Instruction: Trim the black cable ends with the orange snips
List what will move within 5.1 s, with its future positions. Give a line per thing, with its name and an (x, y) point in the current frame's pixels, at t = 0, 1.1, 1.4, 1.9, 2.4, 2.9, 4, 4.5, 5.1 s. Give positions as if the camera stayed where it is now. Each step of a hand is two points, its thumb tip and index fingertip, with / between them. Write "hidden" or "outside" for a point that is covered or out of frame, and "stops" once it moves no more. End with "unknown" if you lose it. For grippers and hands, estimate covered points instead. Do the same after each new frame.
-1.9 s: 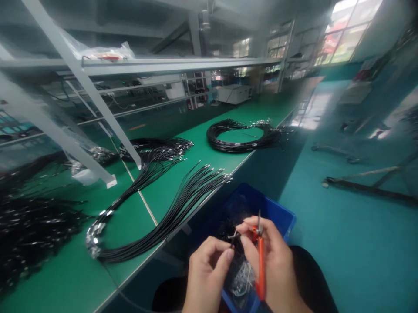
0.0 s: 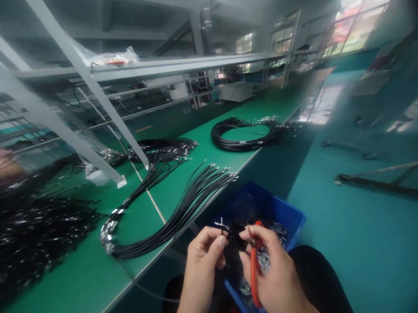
orange-handled snips: (253, 263) (248, 265) (255, 264) (253, 258) (257, 258) (264, 243) (260, 249) (258, 259) (257, 260)
black cable: (157, 296) (163, 288) (163, 289) (164, 286) (166, 289) (170, 293) (168, 296) (163, 303) (159, 303)
left hand: (227, 237)/(227, 241) (232, 237)/(233, 239) (231, 236)/(231, 237) (233, 236)/(235, 238) (233, 235)/(234, 239) (243, 247)/(244, 256) (240, 248)/(244, 259) (232, 243)/(233, 251) (229, 242)/(226, 246)
right hand: (247, 251)/(247, 231) (230, 258)/(231, 256) (240, 264)/(240, 264) (238, 252)/(237, 259) (243, 262)/(245, 249) (245, 232)/(253, 221) (244, 237)/(253, 224) (243, 248)/(250, 230) (254, 253)/(240, 259)

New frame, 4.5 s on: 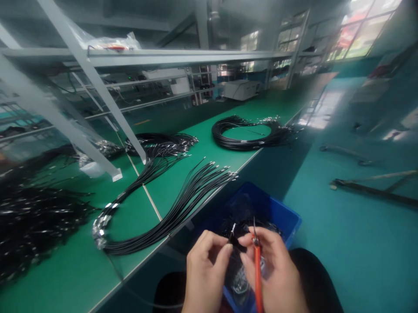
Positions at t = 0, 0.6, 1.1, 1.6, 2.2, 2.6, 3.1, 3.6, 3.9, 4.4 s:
orange-handled snips: (257, 263) (257, 264) (266, 264) (280, 246) (291, 248) (295, 251) (285, 243) (275, 244) (281, 245) (282, 255)
black cable: (155, 305) (151, 306) (155, 301) (165, 238) hidden hidden hidden hidden hidden hidden
black cable: hidden hidden hidden hidden (181, 254) (174, 273) (189, 282) (188, 287) (190, 277) (169, 290)
left hand: (231, 244)/(231, 252) (228, 243)/(225, 247) (228, 241)/(225, 247) (192, 214)/(196, 216) (268, 239)/(280, 245) (245, 242)/(249, 240) (169, 219)/(170, 220) (160, 226)/(160, 232) (167, 226)/(166, 226) (256, 268)/(259, 258)
right hand: (242, 250)/(250, 231) (254, 256)/(238, 261) (254, 266)/(246, 263) (287, 236)/(266, 232) (271, 235)/(272, 226) (274, 241)/(278, 228) (266, 241)/(270, 227) (254, 245)/(260, 228) (258, 241)/(265, 226) (257, 247)/(263, 231)

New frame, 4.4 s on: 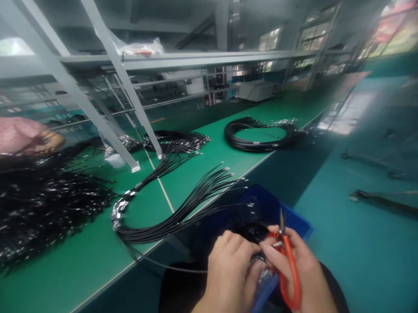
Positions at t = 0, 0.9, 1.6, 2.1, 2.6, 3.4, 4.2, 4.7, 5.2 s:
orange-handled snips: (287, 254) (284, 245) (268, 246) (267, 247) (269, 245) (271, 246) (271, 244) (261, 247) (262, 263)
black cable: (180, 270) (181, 266) (174, 269) (171, 268) (171, 267) (171, 267) (173, 266) (171, 268) (169, 264)
left hand: (261, 263)/(264, 254) (256, 247)/(257, 257) (254, 235)/(251, 244) (252, 239)/(247, 242) (255, 236)/(250, 238) (239, 231)/(242, 229) (253, 247)/(246, 254) (253, 243)/(245, 251) (235, 229)/(235, 232)
right hand: (263, 243)/(270, 230) (267, 232)/(274, 222) (250, 238)/(256, 226) (252, 238)/(256, 225) (255, 234)/(257, 225) (257, 235)/(260, 225) (253, 228)/(262, 218) (251, 237)/(257, 224) (248, 252)/(254, 236)

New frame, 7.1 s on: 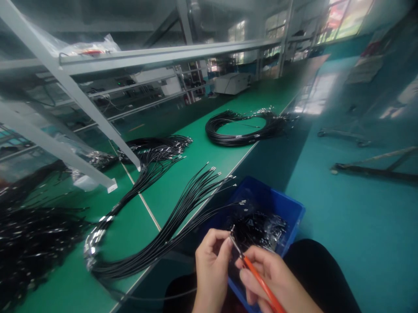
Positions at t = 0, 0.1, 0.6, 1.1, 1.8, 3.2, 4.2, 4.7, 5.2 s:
orange-handled snips: (253, 270) (254, 269) (262, 249) (262, 255) (273, 265) hidden (280, 267) (299, 258) (295, 249)
black cable: (157, 298) (157, 298) (159, 304) (156, 309) outside outside (155, 270) hidden hidden
black cable: hidden hidden hidden hidden hidden hidden hidden (162, 258) (173, 274)
left hand: (232, 237)/(234, 240) (233, 238)/(233, 241) (244, 252)/(244, 262) (240, 250)/(237, 257) (235, 249)/(236, 258) (230, 250)/(226, 258) (188, 237)/(191, 238) (186, 238)/(189, 242) (258, 247)/(266, 243)
right hand: (235, 272)/(238, 271) (238, 273)/(241, 260) (242, 237)/(251, 223) (242, 245)/(248, 228) (255, 263)/(251, 249) unknown

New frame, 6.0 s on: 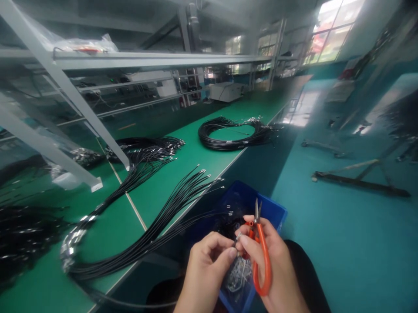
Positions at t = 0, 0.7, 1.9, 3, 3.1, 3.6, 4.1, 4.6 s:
orange-handled snips: (259, 243) (248, 251) (247, 245) (240, 252) (238, 252) (247, 251) (250, 246) (244, 250)
black cable: (147, 305) (139, 309) (136, 306) (134, 306) (134, 305) (133, 310) (135, 308) (134, 305)
left hand: (237, 249)/(238, 253) (230, 240)/(231, 250) (211, 238)/(220, 236) (228, 247)/(224, 256) (229, 248)/(225, 257) (221, 237)/(219, 247) (228, 245)/(224, 255) (219, 238)/(218, 246)
right hand: (241, 233)/(248, 219) (229, 240)/(236, 227) (232, 233)/(234, 224) (228, 238)/(233, 226) (228, 240)/(232, 227) (232, 239)/(238, 226) (233, 232)/(240, 220) (230, 241)/(236, 226)

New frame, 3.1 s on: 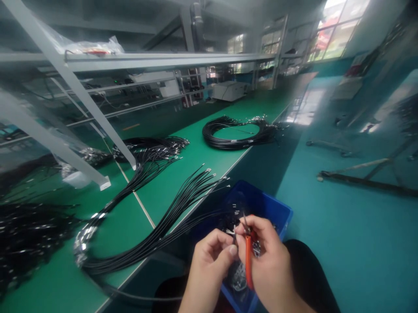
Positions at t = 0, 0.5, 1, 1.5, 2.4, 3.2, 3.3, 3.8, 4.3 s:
orange-handled snips: (249, 249) (257, 248) (261, 243) (254, 247) (242, 259) (247, 262) (247, 261) (247, 257) (253, 239)
black cable: (149, 298) (148, 303) (151, 301) (149, 298) (149, 293) (148, 293) (148, 293) (149, 290) (152, 292)
left hand: (240, 245)/(235, 253) (230, 234)/(229, 244) (238, 242)/(234, 252) (229, 235)/(228, 243) (228, 234)/(227, 239) (227, 233)/(226, 236) (228, 234)/(227, 236) (229, 233)/(228, 236) (235, 239)/(234, 243)
right hand: (238, 237)/(241, 224) (241, 236)/(246, 224) (243, 229)/(250, 217) (239, 239)/(244, 223) (224, 260)/(226, 255) (232, 264)/(231, 266) (232, 262)/(231, 265) (232, 253)/(230, 258) (238, 230)/(245, 217)

